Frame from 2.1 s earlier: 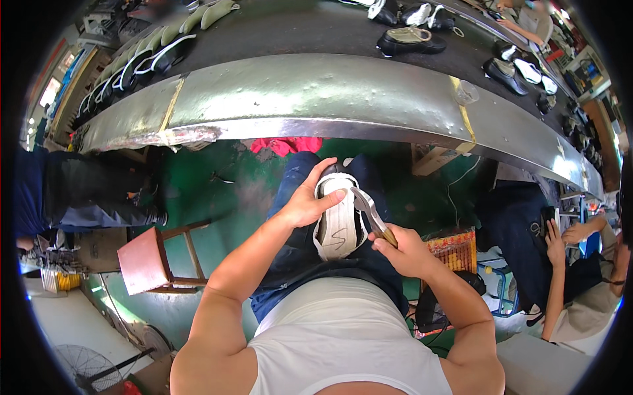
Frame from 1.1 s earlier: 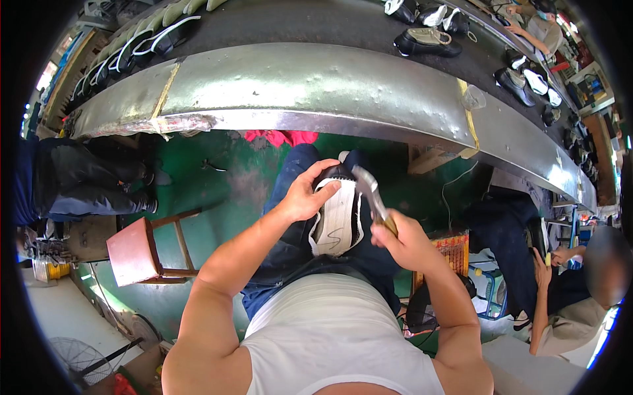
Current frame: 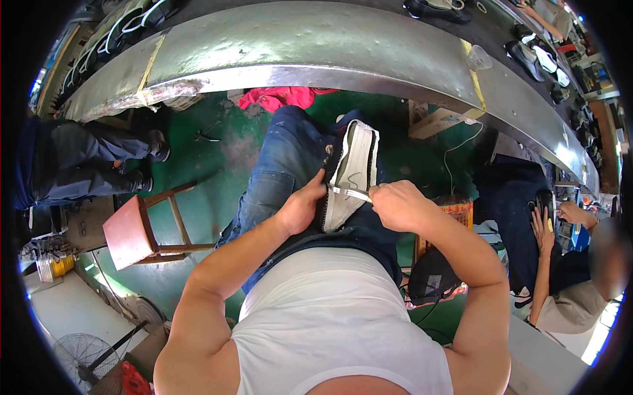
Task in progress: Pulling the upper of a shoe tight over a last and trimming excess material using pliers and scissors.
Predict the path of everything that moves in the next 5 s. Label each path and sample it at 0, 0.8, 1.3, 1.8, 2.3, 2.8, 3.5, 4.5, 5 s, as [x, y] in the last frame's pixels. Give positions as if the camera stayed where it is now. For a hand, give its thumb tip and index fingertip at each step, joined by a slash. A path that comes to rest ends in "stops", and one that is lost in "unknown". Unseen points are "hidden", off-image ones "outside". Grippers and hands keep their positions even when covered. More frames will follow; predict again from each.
black shoe on a last with white insole: [350, 176] [349, 166] [348, 163] [347, 164] [346, 167] [348, 162] [349, 170] [335, 168] [339, 166]
metal lasting pliers: [358, 195] [360, 192] [364, 162] [362, 146] [359, 183] [391, 182] [365, 174] [346, 167] [354, 174]
left hand: [324, 182]/[327, 172] [325, 170]/[320, 157] [336, 173]/[337, 145] [341, 181]/[344, 153] [334, 210]/[319, 170] [368, 107]/[348, 104] [336, 183]/[331, 169] [328, 165]/[322, 136] [334, 160]/[335, 132]
right hand: [380, 206]/[380, 198] [381, 208]/[377, 198] [371, 177]/[377, 173] [366, 158]/[376, 163] [363, 200]/[369, 204] [383, 199]/[378, 194] [378, 194]/[386, 189] [344, 186]/[348, 181] [351, 181]/[346, 189]

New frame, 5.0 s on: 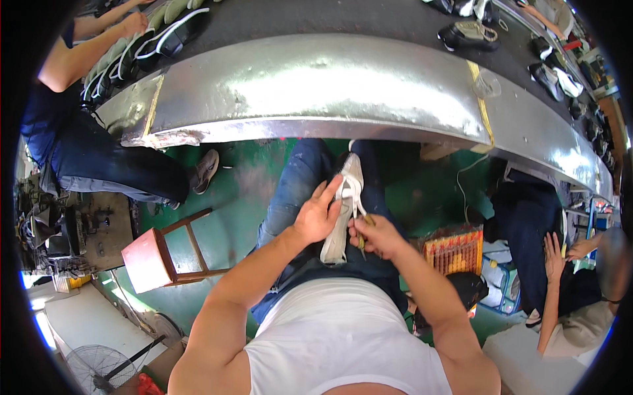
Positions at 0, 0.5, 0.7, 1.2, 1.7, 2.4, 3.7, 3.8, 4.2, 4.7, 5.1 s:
black shoe on a last with white insole: [342, 207] [338, 210] [339, 210] [344, 209] [345, 204] [350, 215] stops
metal lasting pliers: [358, 212] [353, 177] [350, 177] [352, 201] [364, 226] [381, 196] [384, 214] [380, 206] [384, 214] [383, 217] [384, 210]
left hand: [337, 201]/[337, 173] [335, 203]/[340, 182] [337, 206]/[342, 182] [345, 209]/[321, 179] [333, 214]/[320, 188] [351, 188]/[351, 179] [349, 189]/[348, 180] [350, 189]/[349, 181] [349, 188]/[351, 181] [349, 188]/[347, 183] [355, 194]/[348, 183]
right hand: [354, 221]/[350, 227] [357, 188]/[369, 204] [357, 182]/[367, 199] [360, 213]/[369, 215] [365, 247]/[373, 244] [385, 211]/[392, 207] [386, 235]/[384, 239] [381, 218]/[391, 218] [388, 234]/[383, 235] [381, 232]/[383, 240] [390, 233]/[399, 232]

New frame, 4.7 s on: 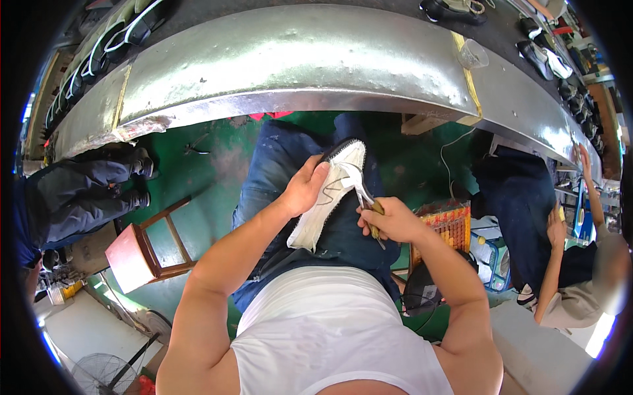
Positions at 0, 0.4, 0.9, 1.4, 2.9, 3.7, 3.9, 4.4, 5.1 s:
black shoe on a last with white insole: [326, 195] [330, 196] [329, 197] [328, 197] [251, 35] outside stops
metal lasting pliers: [363, 195] [364, 187] [362, 203] [355, 169] [404, 52] [399, 61] [402, 64] [414, 85] [409, 86]
left hand: [325, 165]/[324, 159] [332, 171]/[325, 160] [342, 168]/[334, 162] [345, 177]/[329, 165] [218, 17]/[252, 30] [331, 1]/outside outside outside outside
right hand: [362, 211]/[364, 219] [372, 212]/[382, 210] [357, 217]/[358, 228] [360, 185]/[369, 190] [406, 70]/[426, 72] [415, 78]/[426, 57] [418, 80]/[428, 58] [426, 98]/[436, 72] [423, 96]/[432, 72]

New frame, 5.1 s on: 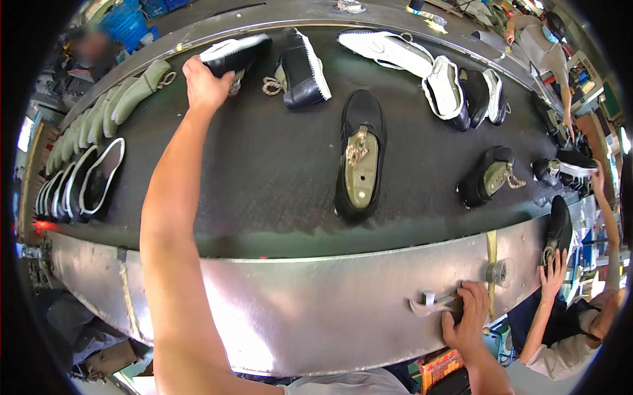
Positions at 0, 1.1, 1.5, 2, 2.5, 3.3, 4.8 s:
metal lasting pliers: [438, 305] [431, 270] [431, 265] [428, 338] [361, 386] [350, 365] [366, 386]
black shoe on a last with white insole: [234, 55] [180, 271] outside [335, 370] [334, 368] [336, 363] [365, 350]
left hand: [229, 72]/[196, 55] [209, 337]/[170, 320] unknown
right hand: [449, 314]/[462, 291] [443, 279]/[456, 262] [442, 275]/[457, 254] [430, 354]/[440, 341] outside [358, 379]/[362, 370] [381, 394]/[379, 386]

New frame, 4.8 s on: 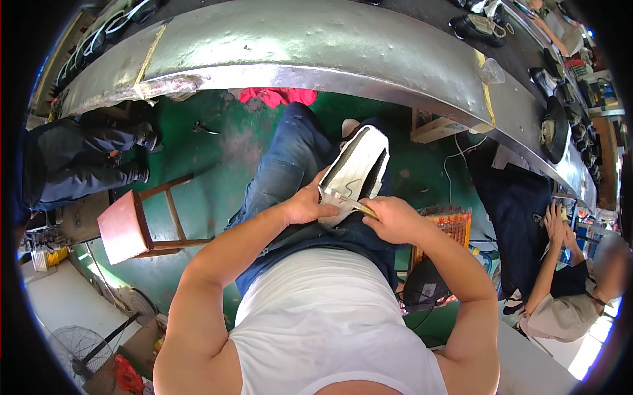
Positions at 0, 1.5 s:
metal lasting pliers: [351, 203] [387, 169]
left hand: [337, 213]/[332, 167] [340, 176]/[348, 148]
right hand: [367, 221]/[366, 211] [386, 196]/[388, 193]

